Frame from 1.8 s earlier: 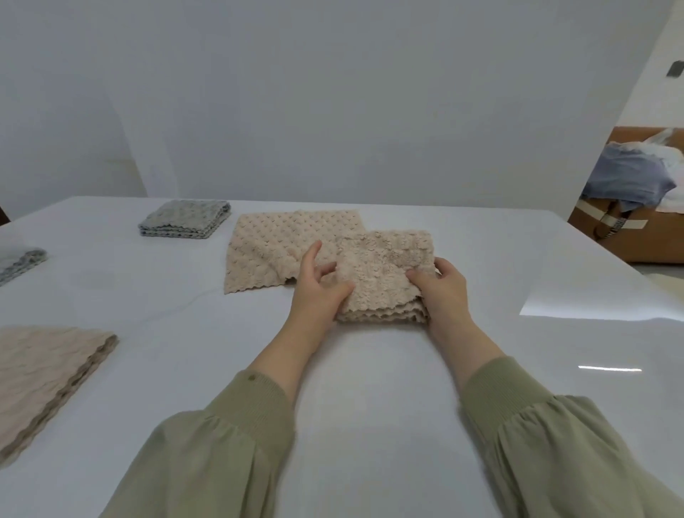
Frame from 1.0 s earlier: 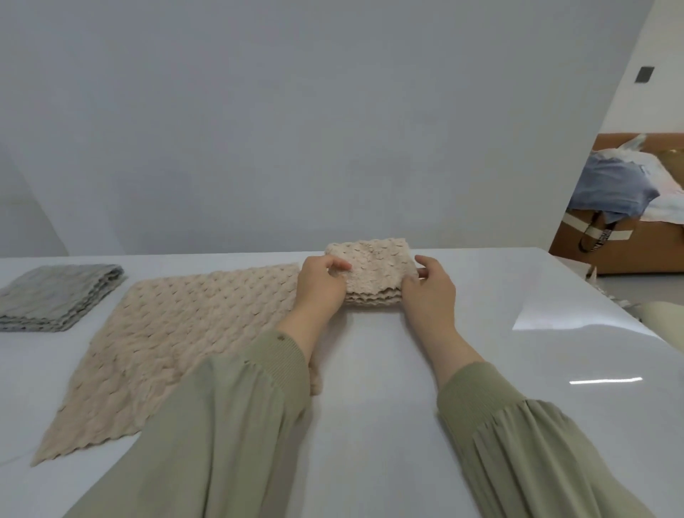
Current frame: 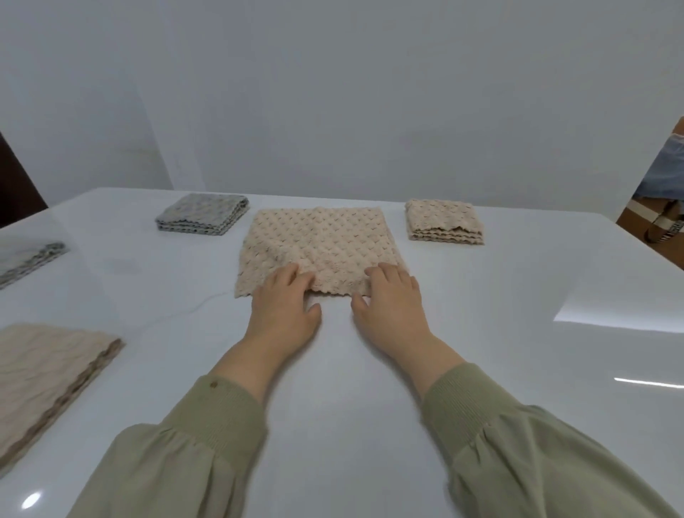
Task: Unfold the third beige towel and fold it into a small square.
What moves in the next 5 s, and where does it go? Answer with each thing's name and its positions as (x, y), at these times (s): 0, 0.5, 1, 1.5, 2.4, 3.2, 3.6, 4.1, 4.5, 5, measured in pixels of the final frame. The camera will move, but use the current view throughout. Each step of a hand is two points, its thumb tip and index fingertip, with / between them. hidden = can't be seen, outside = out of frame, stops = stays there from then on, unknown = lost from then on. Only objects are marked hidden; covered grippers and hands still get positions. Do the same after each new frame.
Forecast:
beige textured towel: (320, 250) (318, 252) (332, 265) (328, 274) (356, 223) (332, 356) (329, 357) (337, 369) (340, 374) (345, 373)
left hand: (317, 300)/(311, 268) (256, 286)/(260, 282) (281, 274)/(282, 274) (282, 298)/(281, 303) (277, 291)/(272, 268) (312, 325)/(311, 296) (278, 303)/(300, 299) (286, 304)/(281, 266) (330, 360)/(323, 308) (332, 365)/(328, 316)
right hand: (358, 289)/(366, 269) (409, 285)/(404, 287) (400, 264)/(394, 266) (322, 324)/(332, 290) (397, 208)/(390, 201) (346, 328)/(365, 332) (370, 333)/(358, 326) (389, 297)/(383, 314) (361, 321)/(367, 328) (430, 306)/(416, 299)

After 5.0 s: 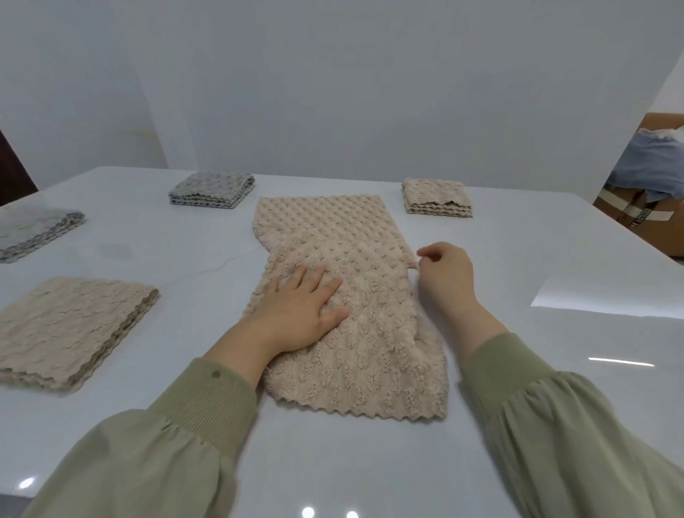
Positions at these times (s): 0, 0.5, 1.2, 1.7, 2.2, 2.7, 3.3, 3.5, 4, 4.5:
beige textured towel: (353, 326) (355, 330) (357, 318) (346, 311) (383, 318) (358, 326) (350, 324) stops
left hand: (348, 308)/(341, 271) (354, 311)/(344, 263) (352, 297)/(338, 276) (421, 399)/(404, 370) (399, 331)/(401, 337) (276, 269)/(282, 263) (265, 274)/(261, 247) (286, 273)/(281, 260) (263, 282)/(278, 279) (317, 306)/(312, 273)
right hand: (429, 262)/(417, 257) (356, 282)/(384, 288) (405, 273)/(411, 270) (422, 306)/(442, 319) (496, 309)/(487, 285) (342, 295)/(362, 268) (347, 297)/(364, 270) (348, 297)/(363, 270) (348, 294)/(364, 267) (363, 300)/(376, 276)

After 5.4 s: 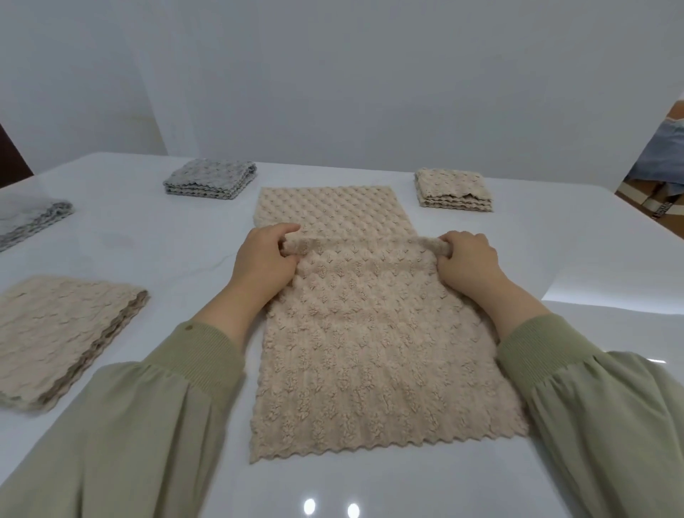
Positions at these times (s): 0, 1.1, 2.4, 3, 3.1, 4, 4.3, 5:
beige textured towel: (376, 336) (369, 274) (369, 293) (368, 290) (376, 291) (376, 291) (389, 291) (388, 287)
left hand: (296, 252)/(299, 222) (280, 233)/(284, 234) (274, 308)/(284, 294) (319, 281)/(323, 272) (333, 263)/(337, 243) (368, 262)/(356, 226) (394, 298)/(382, 260) (389, 289)/(369, 238)
right hand: (445, 253)/(440, 246) (466, 232)/(453, 231) (492, 296)/(468, 288) (427, 286)/(426, 273) (423, 259)/(418, 243) (465, 246)/(456, 260) (444, 263)/(451, 247) (455, 244)/(443, 233)

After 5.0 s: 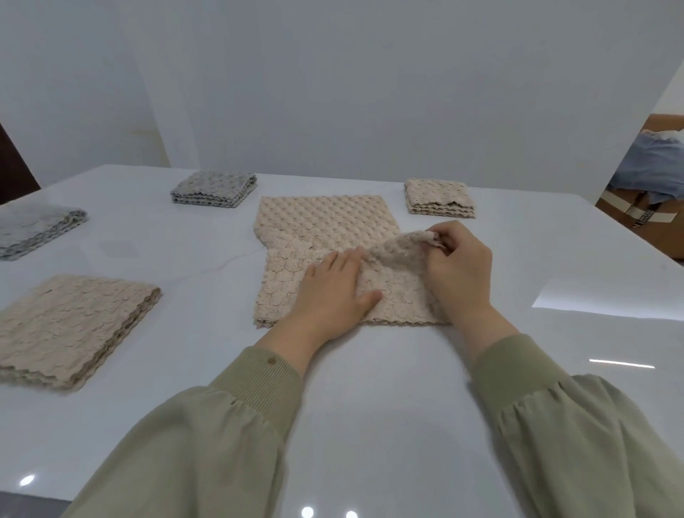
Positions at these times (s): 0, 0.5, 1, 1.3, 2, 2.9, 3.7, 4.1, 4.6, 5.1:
beige textured towel: (376, 283) (366, 287) (362, 286) (364, 319) (374, 335) (357, 296) (353, 309) (361, 307) stops
left hand: (378, 286)/(360, 241) (371, 278)/(360, 273) (352, 251)/(327, 271) (362, 253)/(344, 266) (339, 265)/(332, 251) (327, 266)/(326, 259) (317, 319)/(324, 294) (347, 350)/(348, 325) (335, 333)/(350, 317) (331, 313)/(344, 305)
right hand: (435, 245)/(424, 235) (413, 266)/(392, 249) (396, 311)/(404, 302) (421, 245)/(421, 252) (395, 259)/(394, 255) (396, 259)/(396, 258) (389, 320)/(386, 301) (377, 364)/(379, 333) (394, 323)/(380, 319) (396, 305)/(389, 307)

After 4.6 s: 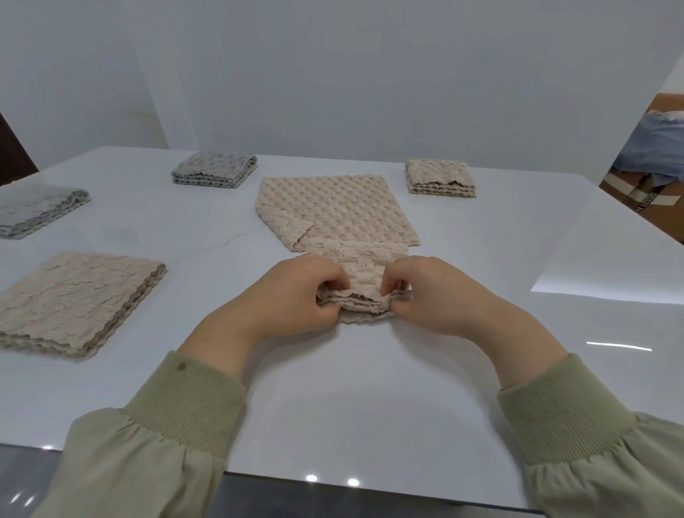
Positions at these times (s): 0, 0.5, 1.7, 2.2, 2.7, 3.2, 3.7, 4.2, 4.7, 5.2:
beige textured towel: (362, 280) (365, 281) (361, 283) (352, 287) (367, 286) (360, 271) (426, 251) (529, 227) (581, 235) (616, 237)
left hand: (337, 305)/(352, 290) (333, 285)/(346, 278) (338, 259)/(340, 237) (341, 287)/(329, 251) (347, 291)/(339, 244) (342, 270)/(334, 247) (411, 241)/(381, 211) (498, 233)/(507, 207) (554, 225)/(537, 193) (533, 255)/(527, 235)
right hand: (395, 296)/(381, 292) (396, 278)/(389, 279) (386, 250)/(392, 273) (369, 263)/(380, 244) (383, 264)/(397, 254) (390, 256)/(391, 229) (445, 238)/(450, 233) (559, 225)/(553, 216) (615, 215)/(608, 205) (558, 234)/(564, 215)

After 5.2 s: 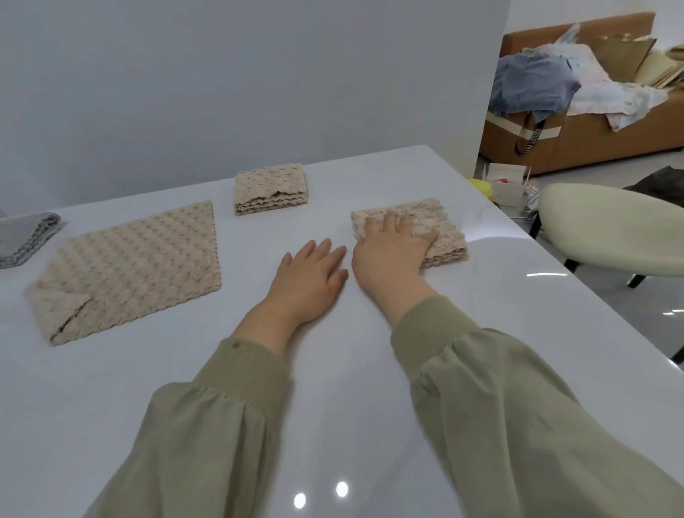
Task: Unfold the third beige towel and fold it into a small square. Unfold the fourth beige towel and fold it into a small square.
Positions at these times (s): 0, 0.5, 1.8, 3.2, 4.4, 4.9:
beige textured towel: (411, 229) (419, 240) stops
beige textured towel: (134, 269) (134, 269) (134, 269) (181, 306) (190, 338) (207, 349)
left hand: (342, 267)/(342, 241) (348, 270)/(345, 257) (126, 332)/(137, 311) (103, 368)/(109, 342) (27, 330)/(46, 311) (55, 297)/(68, 291)
right hand: (365, 236)/(375, 210) (368, 251)/(381, 216) (166, 300)/(183, 272) (141, 347)/(149, 313) (179, 295)/(200, 284) (224, 239)/(230, 248)

